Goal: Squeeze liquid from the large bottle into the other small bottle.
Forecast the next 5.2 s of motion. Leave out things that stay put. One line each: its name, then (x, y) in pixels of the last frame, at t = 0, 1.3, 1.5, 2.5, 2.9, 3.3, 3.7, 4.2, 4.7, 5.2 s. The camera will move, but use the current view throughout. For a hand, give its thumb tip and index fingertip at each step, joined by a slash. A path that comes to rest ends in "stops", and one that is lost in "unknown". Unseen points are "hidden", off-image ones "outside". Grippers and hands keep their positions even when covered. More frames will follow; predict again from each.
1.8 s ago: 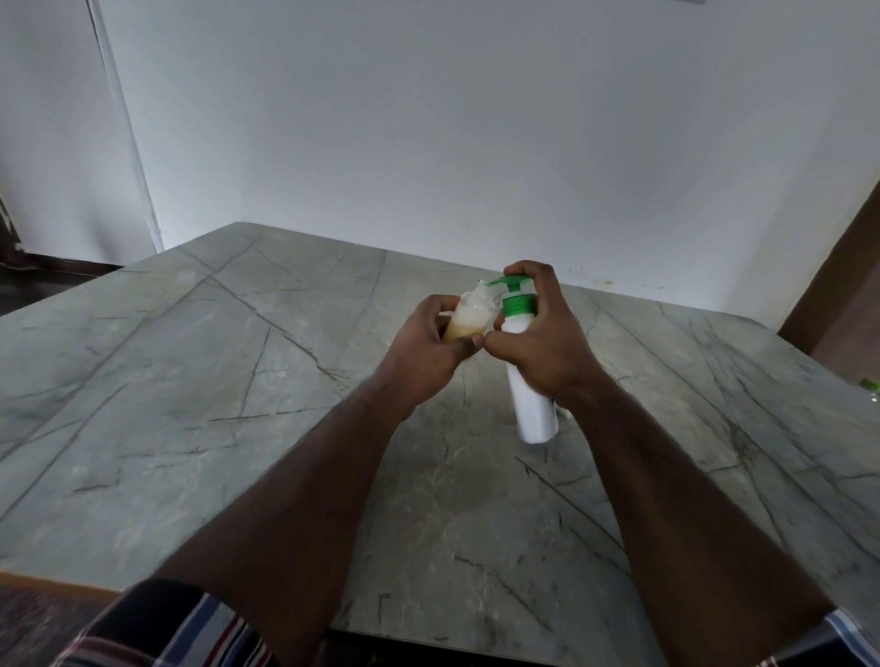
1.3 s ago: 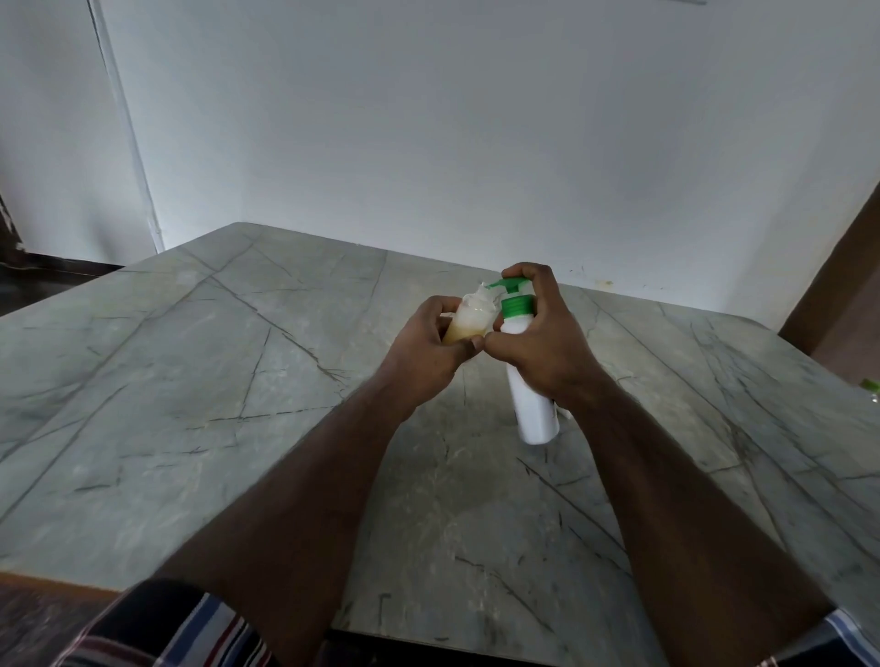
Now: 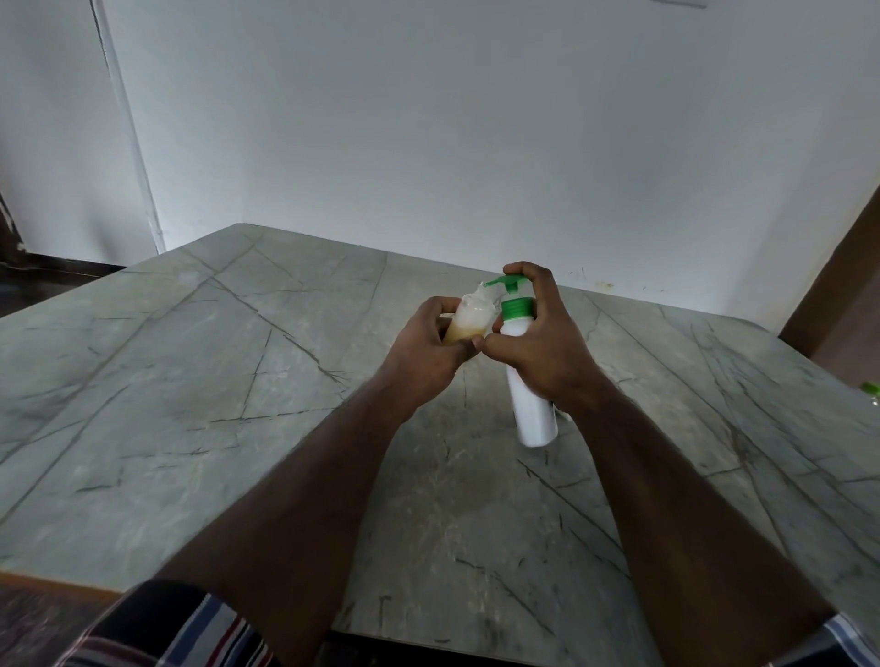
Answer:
right hand: (476, 343)/(507, 272) (476, 345)/(507, 272) (480, 344)/(511, 275) (477, 346)/(506, 273) (477, 344)/(508, 270) (477, 345)/(506, 271) (479, 344)/(508, 276) (475, 343)/(512, 258) (495, 331)/(532, 247) (478, 339)/(514, 260)

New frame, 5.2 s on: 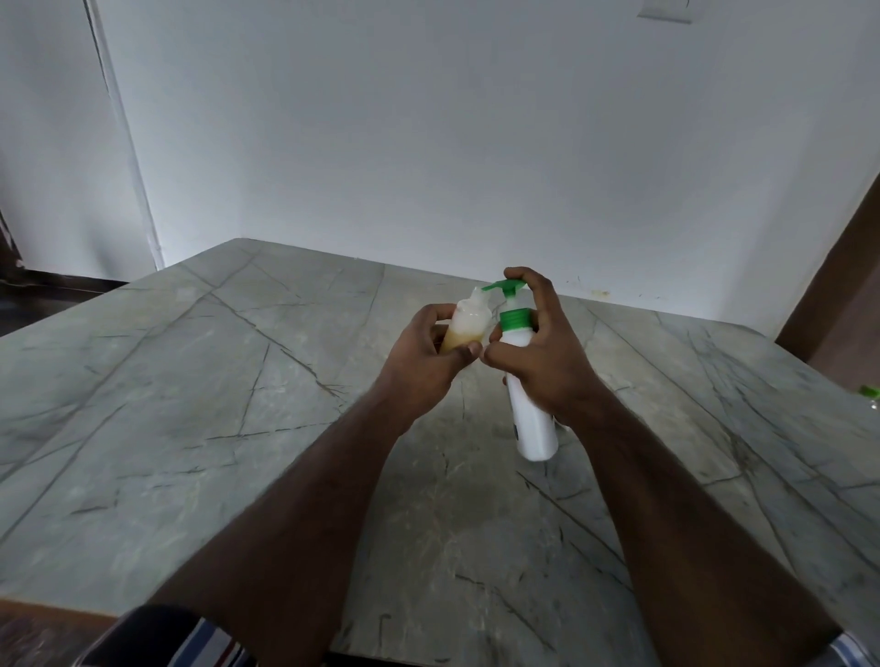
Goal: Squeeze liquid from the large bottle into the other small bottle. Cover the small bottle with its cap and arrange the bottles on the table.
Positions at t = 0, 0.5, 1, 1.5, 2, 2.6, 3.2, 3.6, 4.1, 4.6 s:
large white bottle with green pump: (525, 382) (525, 381) (520, 381) (519, 376) (518, 377) (496, 362) (493, 359) (499, 367) stops
small clear bottle of yellow liquid: (466, 325) (468, 326) (468, 322) (465, 319) (463, 319) (456, 315) (457, 317) (452, 315) (447, 338) (457, 364)
white spray cap with tube: (560, 417) (560, 417) (560, 417) (560, 417) (560, 417) (560, 417) (560, 417) (560, 417) (569, 411) (651, 364)
left hand: (478, 341)/(459, 308) (480, 346)/(461, 313) (477, 345)/(461, 311) (476, 337)/(455, 304) (475, 334)/(454, 303) (468, 333)/(447, 300) (467, 331)/(448, 301) (465, 329)/(443, 304) (460, 352)/(433, 321) (473, 383)/(447, 346)
right hand: (474, 351)/(509, 273) (475, 352)/(505, 279) (471, 352)/(509, 265) (473, 344)/(514, 264) (468, 344)/(510, 265) (460, 344)/(517, 272) (502, 304)/(542, 258) (544, 387)/(560, 378) (547, 408)/(557, 392) (598, 354)/(613, 328)

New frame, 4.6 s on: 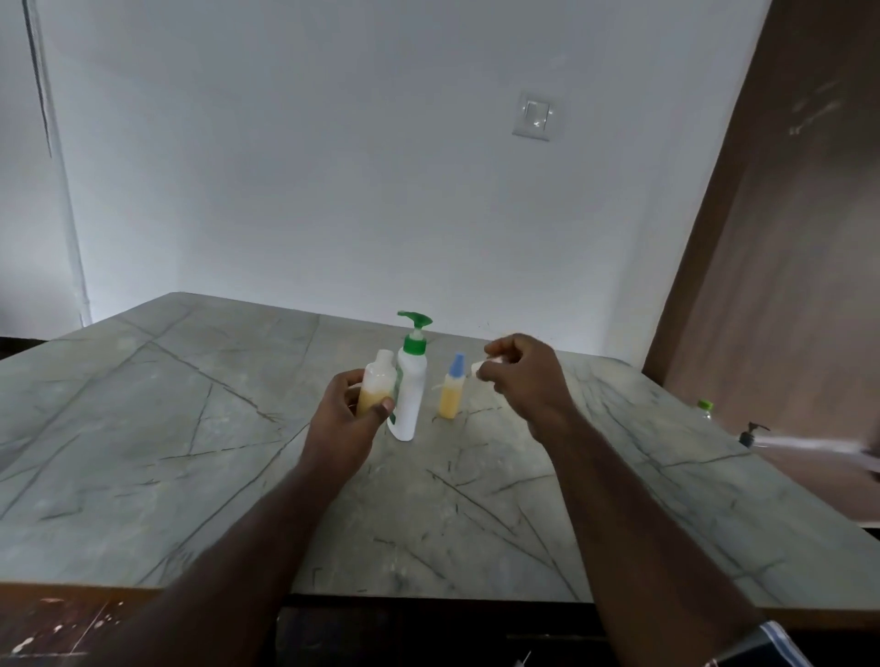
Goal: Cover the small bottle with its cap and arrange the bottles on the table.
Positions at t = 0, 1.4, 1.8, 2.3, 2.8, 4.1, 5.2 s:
white spray cap with tube: (484, 367) (408, 319) (396, 341) stops
right hand: (477, 373)/(486, 354) (394, 312)/(415, 291) (388, 336)/(398, 307) (377, 338)/(396, 331) (377, 330)/(402, 333) (388, 352)/(388, 304) (387, 352)/(392, 324)

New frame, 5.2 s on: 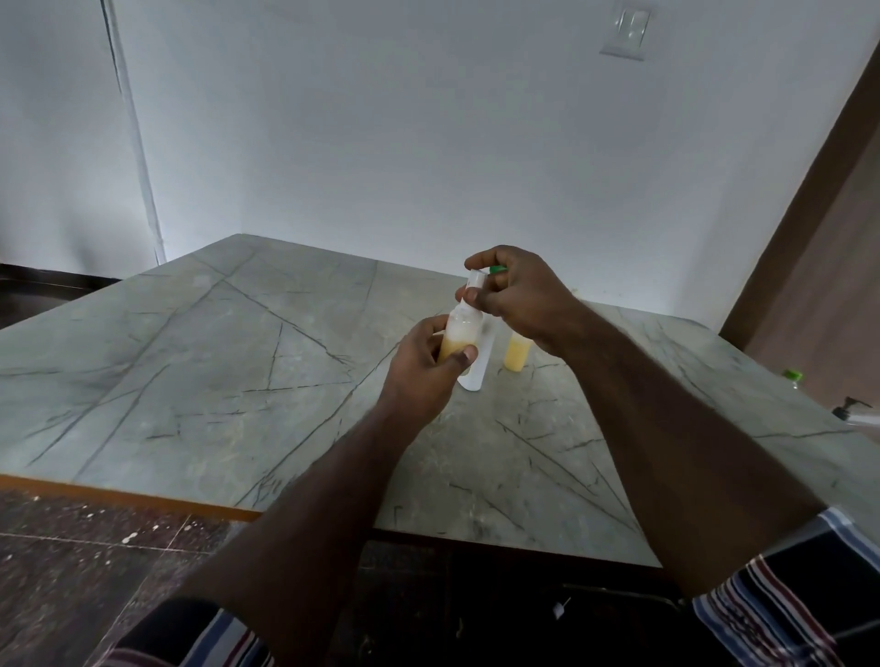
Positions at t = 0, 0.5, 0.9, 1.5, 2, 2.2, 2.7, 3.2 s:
large white bottle with green pump: (483, 351) (483, 351) (483, 351) (502, 316) (504, 311) (505, 311) (494, 308) (470, 301)
small clear bottle of yellow liquid: (461, 334) (500, 339) (563, 349) (555, 354) stops
white spray cap with tube: (474, 285) (514, 286) (574, 301) (564, 317) (564, 315) (566, 314) hidden hidden
small bottle with blue cap: (518, 349) (518, 349) (518, 349) (518, 349) (518, 349) (518, 349) (522, 339) (507, 332)
left hand: (472, 345)/(453, 319) (503, 356)/(457, 322) (500, 375)/(448, 321) (493, 353)/(460, 317) (495, 358)/(478, 307) (493, 354)/(487, 312) (489, 348)/(477, 308) (465, 341)/(458, 309)
right hand: (464, 297)/(469, 268) (503, 294)/(514, 260) (560, 308)/(570, 282) (556, 321)/(563, 296) (557, 329)/(563, 294) (557, 329)/(564, 294) (528, 319)/(526, 301) (513, 303)/(510, 296)

